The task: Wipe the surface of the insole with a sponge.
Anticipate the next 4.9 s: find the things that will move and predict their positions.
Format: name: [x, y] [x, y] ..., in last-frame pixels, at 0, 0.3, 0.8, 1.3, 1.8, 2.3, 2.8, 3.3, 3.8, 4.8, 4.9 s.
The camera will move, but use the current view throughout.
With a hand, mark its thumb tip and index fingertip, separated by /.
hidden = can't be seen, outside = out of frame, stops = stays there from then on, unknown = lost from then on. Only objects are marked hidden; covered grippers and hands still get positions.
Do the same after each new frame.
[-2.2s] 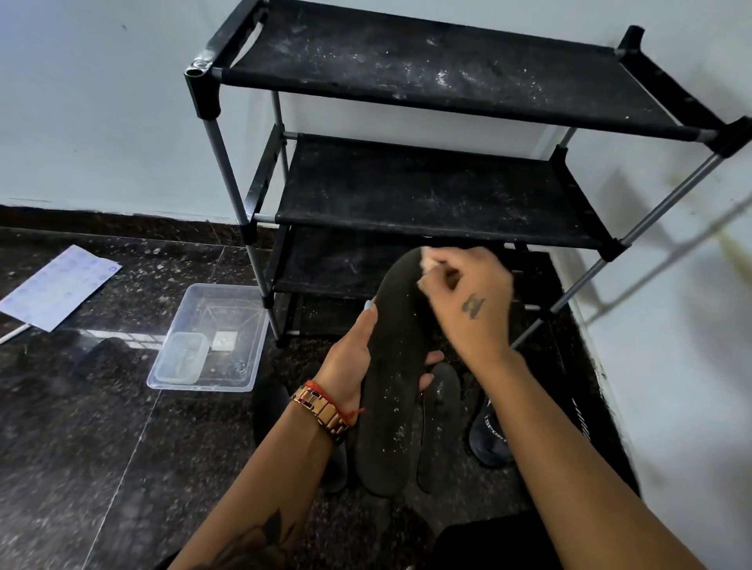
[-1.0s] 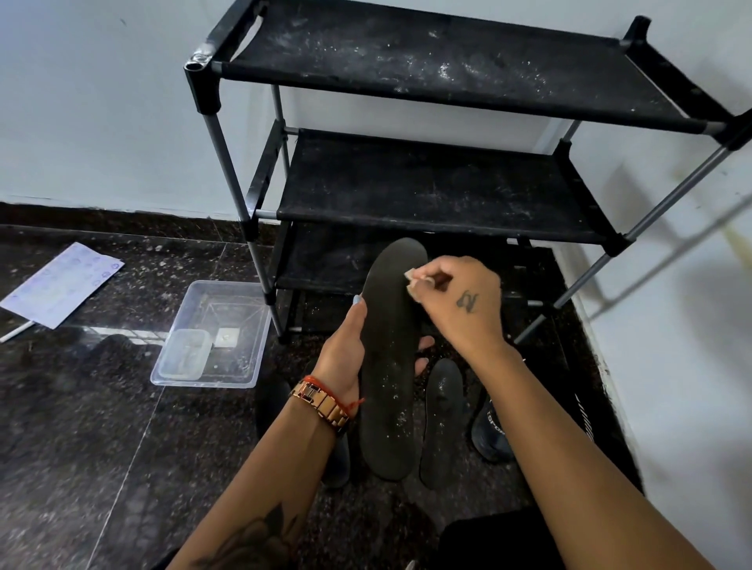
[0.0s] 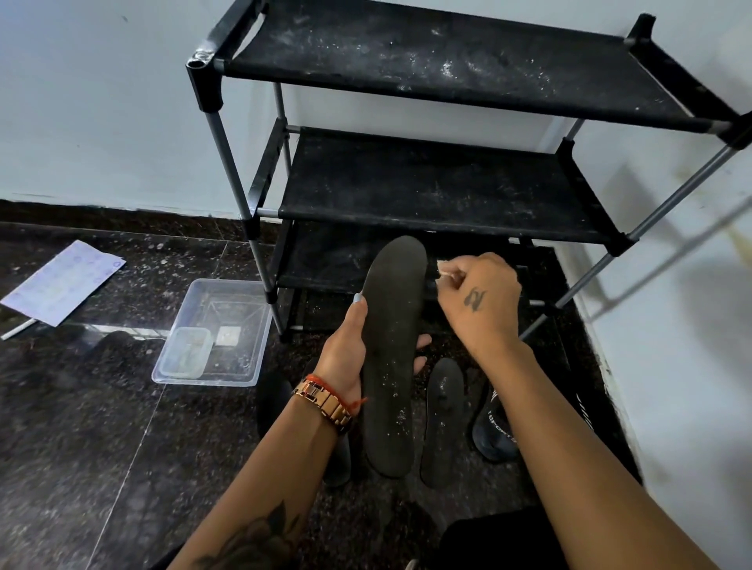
dark grey insole: [390, 348] [385, 351] [381, 354] [388, 342] [384, 339] [386, 337] [372, 340] [366, 339] [372, 332] [384, 320] [377, 314]
small beige sponge piece: [443, 271] [376, 301] [360, 297] [417, 276] [442, 280] [437, 288] [367, 304] [365, 301] [371, 287] [417, 296] [431, 288]
left hand: [365, 294]/[404, 312] [362, 300]/[398, 311] [355, 296]/[398, 301] [356, 294]/[405, 304] [351, 291]/[400, 302] [356, 290]/[406, 305] [354, 296]/[399, 305] [353, 290]/[402, 305] [360, 298]/[403, 307] [356, 293]/[405, 309] [348, 290]/[398, 304]
right hand: [448, 270]/[442, 262] [382, 298]/[375, 293] [365, 299]/[360, 288] [425, 274]/[418, 269] [446, 281]/[442, 277] [442, 285]/[438, 284] [374, 300]/[365, 290] [369, 306]/[359, 292] [383, 294]/[373, 282] [423, 299]/[417, 290] [436, 287]/[429, 279]

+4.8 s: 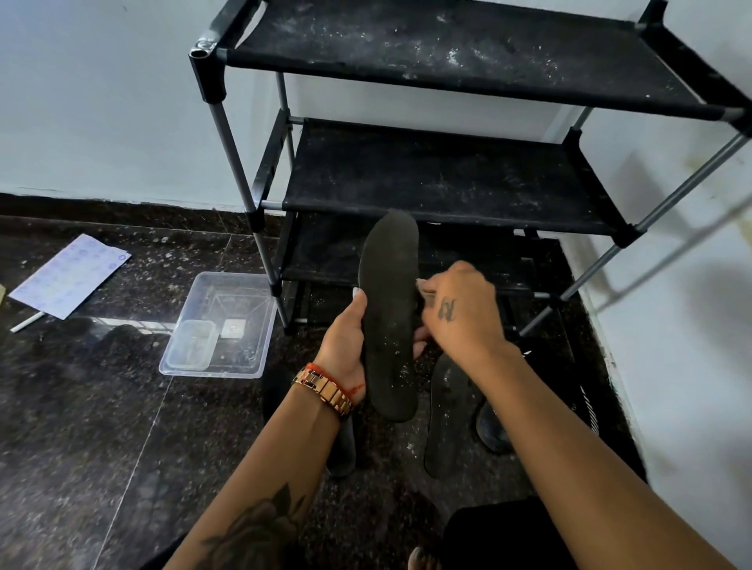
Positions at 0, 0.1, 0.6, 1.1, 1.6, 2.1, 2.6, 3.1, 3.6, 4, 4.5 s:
dark grey insole: [389, 313] [382, 306] [385, 308] [385, 301] [387, 306] [385, 305] [373, 312] [385, 308] [382, 306] stops
small beige sponge piece: [422, 288] [436, 280] [415, 294] [427, 283] [409, 280] [402, 277] [379, 301] [399, 284] [400, 286] [389, 307] [385, 330]
right hand: [428, 291]/[422, 282] [441, 279]/[434, 271] [419, 291]/[410, 281] [433, 283]/[424, 277] [420, 280]/[409, 272] [416, 287]/[399, 272] [382, 310]/[369, 284] [398, 290]/[390, 271] [400, 287]/[396, 276] [393, 307]/[385, 297] [396, 324]/[379, 321]

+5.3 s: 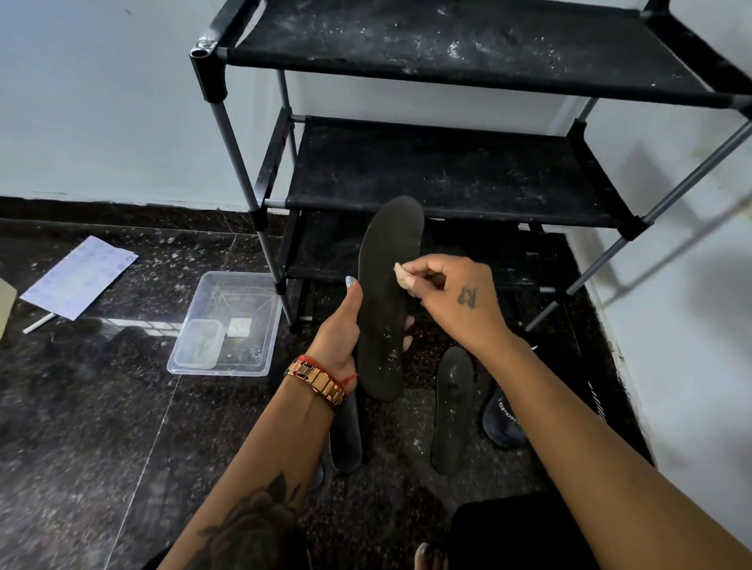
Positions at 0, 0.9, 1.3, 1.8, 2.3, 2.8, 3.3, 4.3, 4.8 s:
dark grey insole: [384, 297] [377, 289] [380, 295] [382, 294] [377, 289] [380, 284] [378, 281] stops
small beige sponge piece: [403, 277] [390, 308] [398, 287] [405, 284] [399, 292] [391, 328] [373, 347] [382, 328] [391, 333]
left hand: [357, 276]/[403, 295] [360, 280]/[400, 297] [362, 279]/[403, 291] [362, 283]/[400, 290] [357, 279]/[402, 292] [352, 280]/[403, 290] [348, 281]/[397, 293] [352, 283]/[398, 294] [350, 278]/[389, 290]
right hand: [406, 276]/[399, 267] [391, 294]/[384, 296] [389, 292]/[389, 281] [407, 283]/[400, 273] [397, 291]/[400, 282] [389, 324]/[382, 313] [371, 349]/[358, 338] [378, 329]/[370, 319] [389, 329]/[379, 327]

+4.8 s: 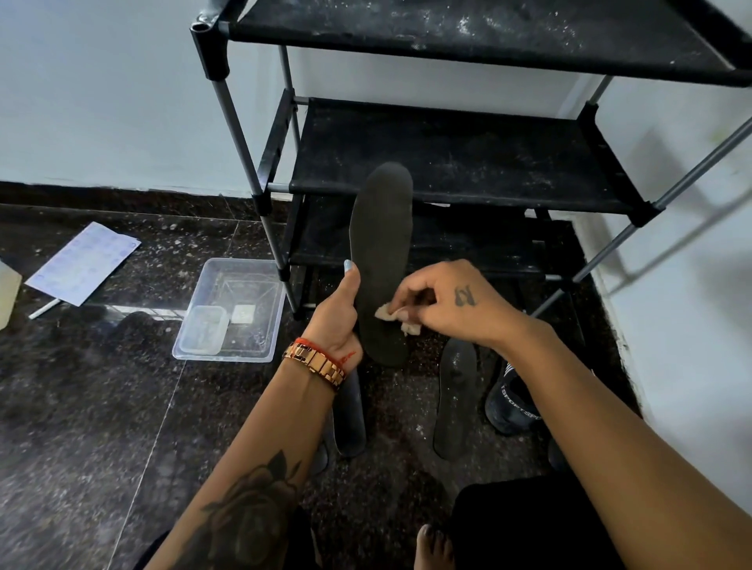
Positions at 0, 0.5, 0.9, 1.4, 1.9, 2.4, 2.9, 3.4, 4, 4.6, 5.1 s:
dark grey insole: [381, 263] [379, 259] [376, 255] stops
small beige sponge piece: [397, 319] [411, 312] [432, 354] [432, 360] [418, 341] [415, 348] [421, 349] [420, 306] [387, 310] [391, 294] [407, 286]
left hand: [355, 263]/[394, 276] [353, 261]/[396, 274] [347, 256]/[386, 266] [348, 254]/[388, 265] [348, 257]/[384, 263] [348, 256]/[387, 265] [346, 254]/[387, 263] [347, 253]/[389, 267] [344, 255]/[386, 264] stops
right hand: [395, 315]/[385, 312] [407, 308]/[399, 305] [428, 348]/[411, 350] [433, 348]/[409, 357] [422, 336]/[407, 336] [412, 338]/[393, 342] [417, 336]/[399, 344] [424, 299]/[402, 300] [382, 314]/[375, 301] [382, 298]/[383, 281] [400, 289]/[401, 273]

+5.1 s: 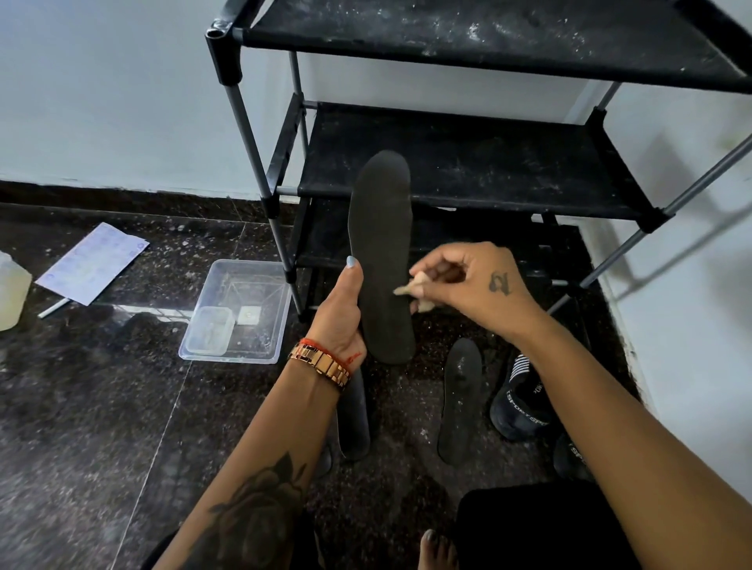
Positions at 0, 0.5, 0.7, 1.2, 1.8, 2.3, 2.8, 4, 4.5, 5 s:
dark grey insole: [383, 256] [387, 258] [389, 260] [386, 259] [385, 258] [390, 260] [390, 262] [387, 333] [382, 343] [385, 386]
small beige sponge piece: [415, 290] [411, 317] [406, 284] [431, 347] [440, 293] [431, 273] [434, 308] [408, 375] [430, 397] [408, 409]
left hand: [357, 258]/[394, 264] [362, 262]/[391, 262] [369, 264]/[395, 263] [362, 262]/[386, 261] [363, 264]/[384, 255] [367, 264]/[392, 260] [367, 269]/[387, 261] [369, 343]/[374, 329] [367, 357]/[369, 344] [376, 402]/[377, 391]
right hand: [408, 292]/[409, 277] [401, 312]/[398, 296] [399, 281]/[395, 267] [433, 347]/[416, 335] [437, 290]/[435, 277] [430, 270]/[429, 254] [434, 298]/[424, 289] [408, 371]/[399, 368] [431, 394]/[422, 393] [405, 409]/[404, 402]

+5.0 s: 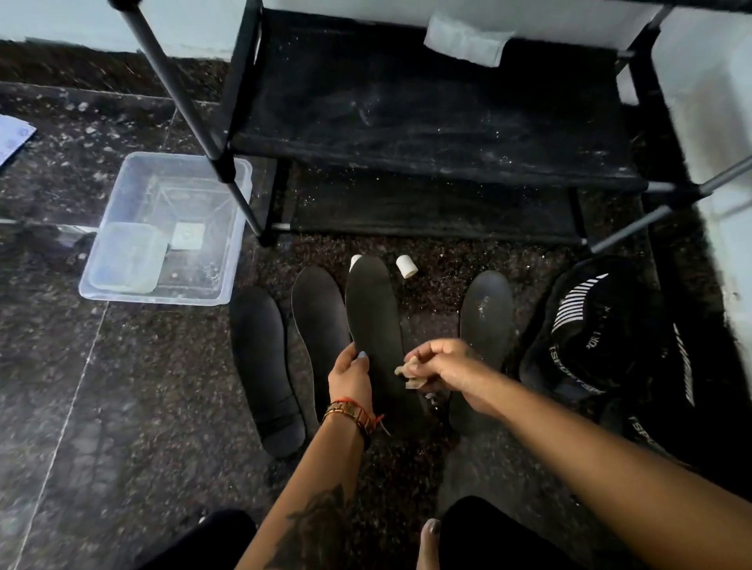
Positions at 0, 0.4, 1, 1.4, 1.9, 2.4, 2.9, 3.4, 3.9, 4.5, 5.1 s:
dark grey insole: [378, 341] [385, 344] [390, 354] [393, 361] stops
dark grey insole: [483, 347] [483, 347] [483, 347] [483, 347] [481, 348] [533, 327] [720, 364] [691, 364] outside [729, 368] [671, 348]
small beige sponge piece: [411, 373] [413, 373] [416, 390] [486, 363] [481, 372] [553, 339] outside outside outside [723, 151] outside
left hand: [366, 359]/[367, 342] [374, 364]/[361, 347] [376, 386]/[363, 368] [435, 360]/[433, 334] [464, 342]/[457, 351] [480, 280]/[511, 315] [676, 171]/outside [679, 189]/outside [747, 202]/outside [689, 170]/outside [668, 156]/outside
right hand: [407, 372]/[405, 364] [413, 369]/[410, 363] [413, 385]/[412, 382] [487, 353]/[490, 351] [484, 370]/[479, 366] [560, 340]/[547, 330] outside outside outside [741, 173]/[698, 96] outside

